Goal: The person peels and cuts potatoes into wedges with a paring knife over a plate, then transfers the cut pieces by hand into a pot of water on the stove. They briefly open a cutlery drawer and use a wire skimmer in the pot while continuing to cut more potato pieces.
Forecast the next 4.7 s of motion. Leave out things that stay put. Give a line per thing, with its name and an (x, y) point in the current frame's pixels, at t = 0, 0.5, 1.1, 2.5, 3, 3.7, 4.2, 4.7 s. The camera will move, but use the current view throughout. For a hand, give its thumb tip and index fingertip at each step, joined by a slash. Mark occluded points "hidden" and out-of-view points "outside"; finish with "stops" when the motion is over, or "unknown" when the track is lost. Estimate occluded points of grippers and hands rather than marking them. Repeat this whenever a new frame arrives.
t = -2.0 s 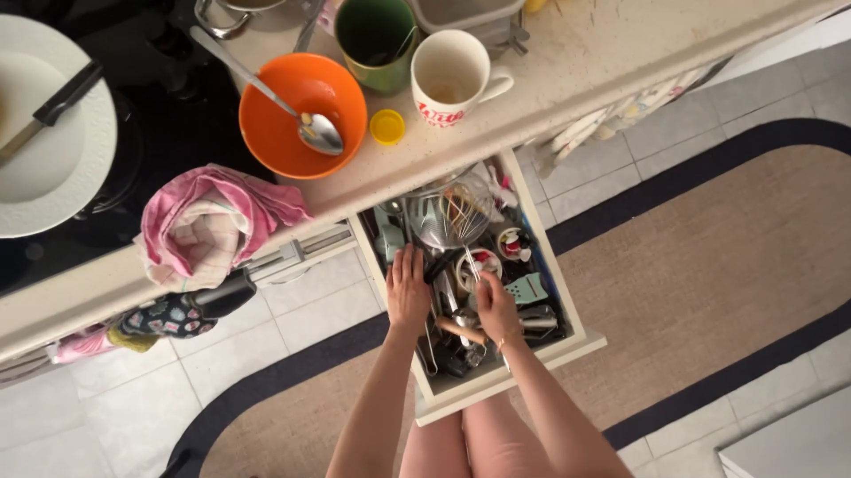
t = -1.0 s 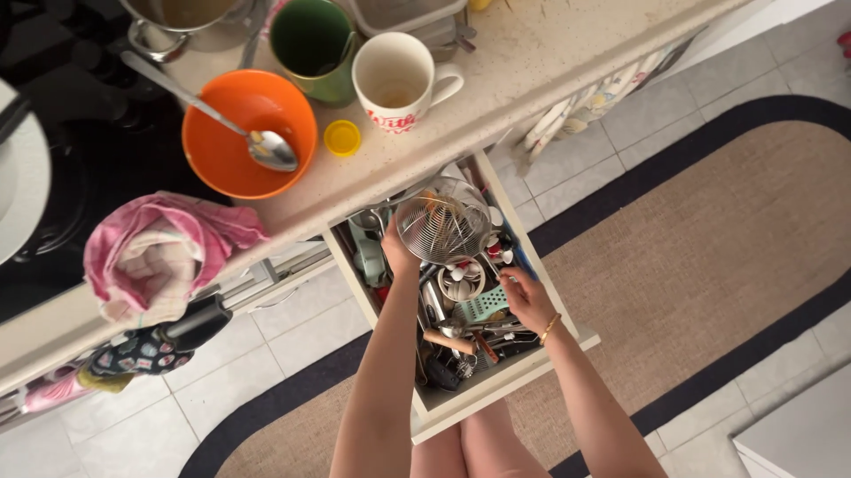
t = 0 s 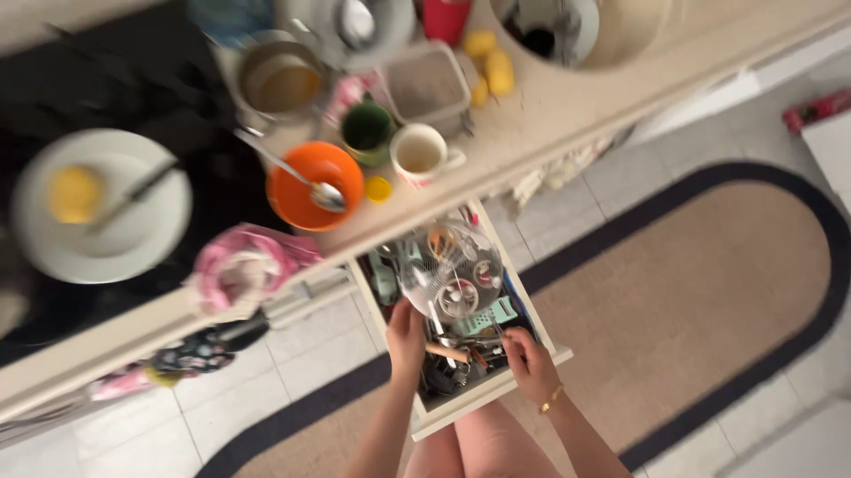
wire skimmer with steel handle: (461, 283) (192, 258) outside outside outside outside outside outside
left hand: (417, 309)/(416, 300) (90, 326)/(85, 298) outside outside outside outside outside outside
right hand: (506, 342)/(505, 335) (270, 296)/(271, 281) (28, 188)/outside outside outside outside outside outside

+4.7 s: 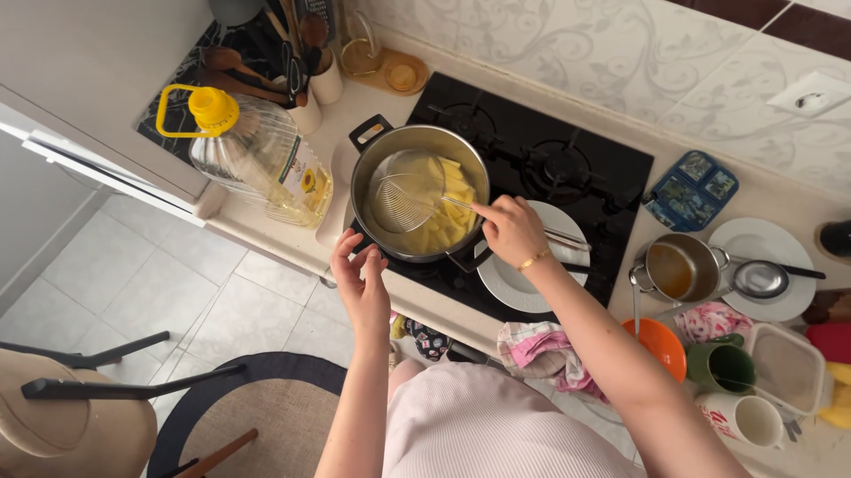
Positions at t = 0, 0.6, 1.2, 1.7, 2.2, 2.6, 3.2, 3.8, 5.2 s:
black-handled paring knife: (572, 267) (572, 267) (563, 288) (610, 304) (578, 293) (563, 288) (532, 285) (554, 290) (554, 295)
peeled potato: (530, 239) (530, 239) (530, 243) (544, 279) (556, 307) (547, 296) (534, 275) (533, 268) (533, 310)
left hand: (372, 251)/(358, 237) (504, 287)/(510, 277) (529, 267)/(532, 241) (539, 278)/(534, 263) (556, 311)/(554, 291) (546, 296)/(545, 283) (537, 272)/(533, 274) (538, 279)/(516, 255) (523, 306)/(530, 299)
right hand: (490, 221)/(473, 207) (607, 263)/(615, 252) (569, 300)/(565, 287) (580, 311)/(599, 296) (543, 334)/(579, 306) (535, 320)/(569, 306) (538, 299)/(544, 308) (556, 284)/(556, 316) (545, 317)/(549, 316)

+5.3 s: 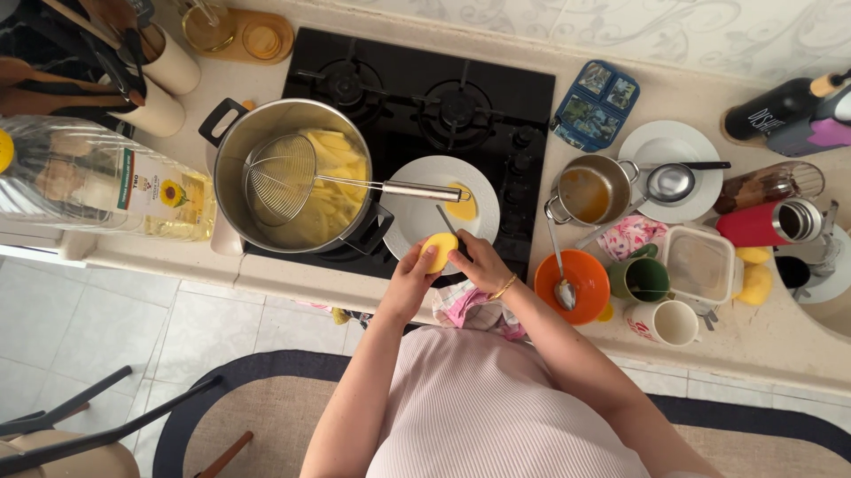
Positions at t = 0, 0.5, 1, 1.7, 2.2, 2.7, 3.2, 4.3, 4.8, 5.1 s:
black-handled paring knife: (451, 228) (444, 237) (446, 225) (446, 224) (439, 236) (450, 225) (438, 242) (449, 224) (436, 239) (447, 225)
right hand: (448, 253)/(457, 249) (447, 246)/(450, 257) (443, 251)/(453, 244) (442, 251)/(453, 244) (443, 245)/(446, 254) (437, 258)/(461, 247) (442, 251)/(448, 257) (435, 261)/(462, 250) (438, 252)/(449, 255) (433, 262)/(461, 251)

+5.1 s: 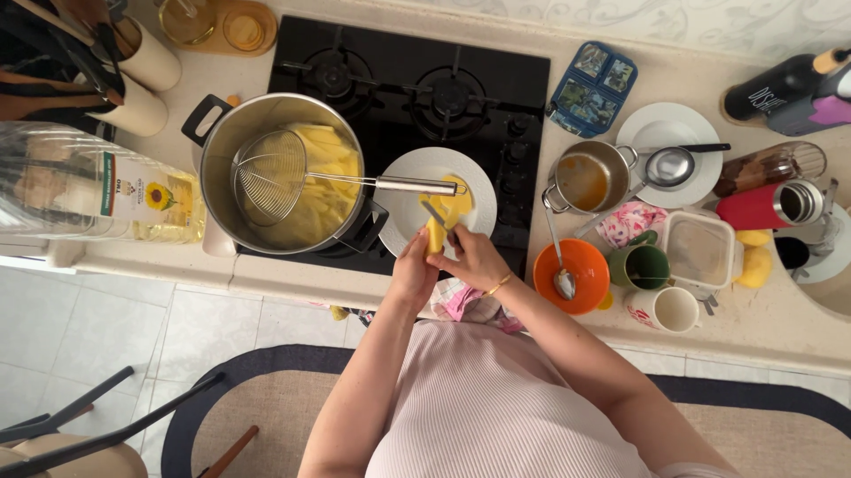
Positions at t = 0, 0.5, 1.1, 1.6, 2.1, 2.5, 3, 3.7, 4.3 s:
black-handled paring knife: (441, 223) (431, 230) (444, 222) (432, 238) (439, 222) (432, 234) (436, 225) stops
right hand: (428, 261)/(457, 249) (431, 251)/(453, 254) (431, 260)/(455, 242) (437, 245)/(449, 253) (430, 256)/(455, 246) (436, 243)/(447, 256) (435, 250)/(451, 251) stops

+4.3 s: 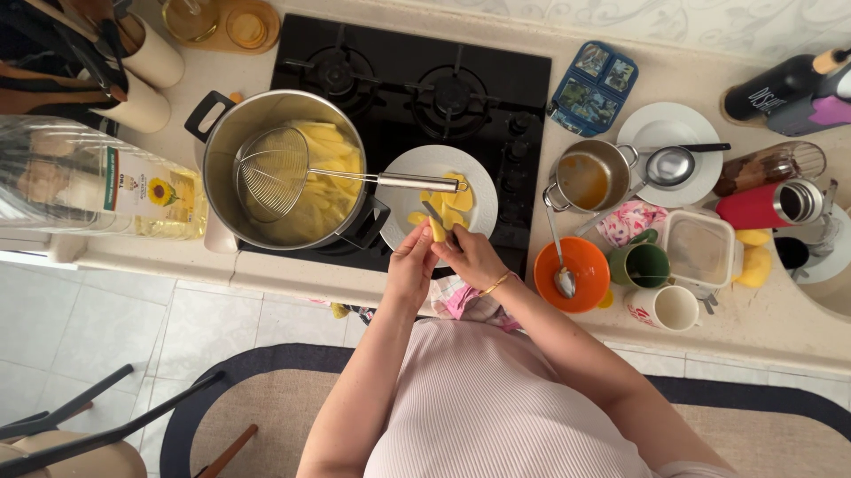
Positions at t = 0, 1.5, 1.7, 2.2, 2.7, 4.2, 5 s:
black-handled paring knife: (441, 223) (478, 187) (460, 181) (487, 167) (509, 211) (449, 227) (446, 235)
thick peeled potato slice: (457, 194) (457, 194) (457, 196) (467, 185) (462, 212) (438, 243) (438, 252)
left hand: (424, 232)/(432, 220) (419, 233)/(416, 217) (426, 231)/(425, 218) (429, 226)/(428, 215) (454, 217)/(431, 200) (426, 244)/(434, 240) (426, 251)/(434, 248)
right hand: (434, 246)/(457, 249) (459, 209)/(485, 198) (447, 204)/(472, 185) (473, 188)/(484, 185) (479, 215)/(483, 209) (448, 262)/(459, 252) (444, 272)/(456, 256)

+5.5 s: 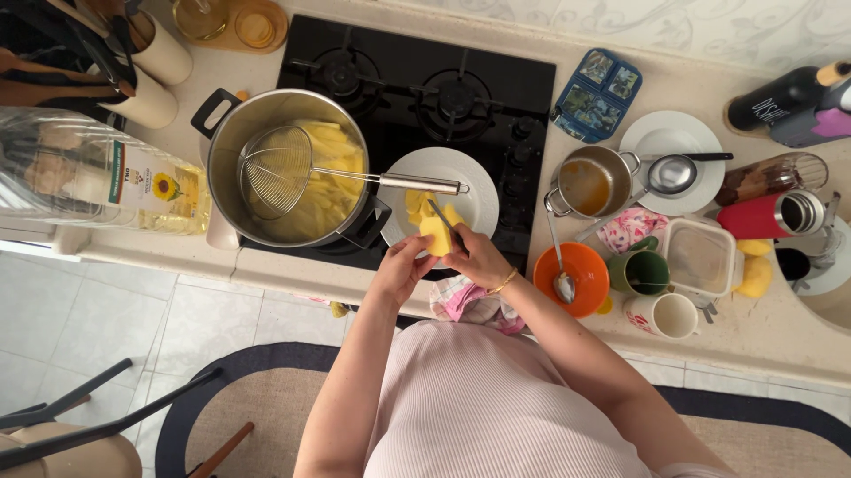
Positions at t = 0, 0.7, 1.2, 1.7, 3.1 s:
left hand: (424, 237)/(432, 234) (427, 234)/(431, 221) (426, 230)/(431, 218) (430, 232)/(437, 221) (424, 229)/(428, 217)
right hand: (441, 259)/(453, 244) (442, 255)/(455, 241) (443, 246)/(452, 256) (441, 251)/(457, 243) (449, 241)/(452, 254)

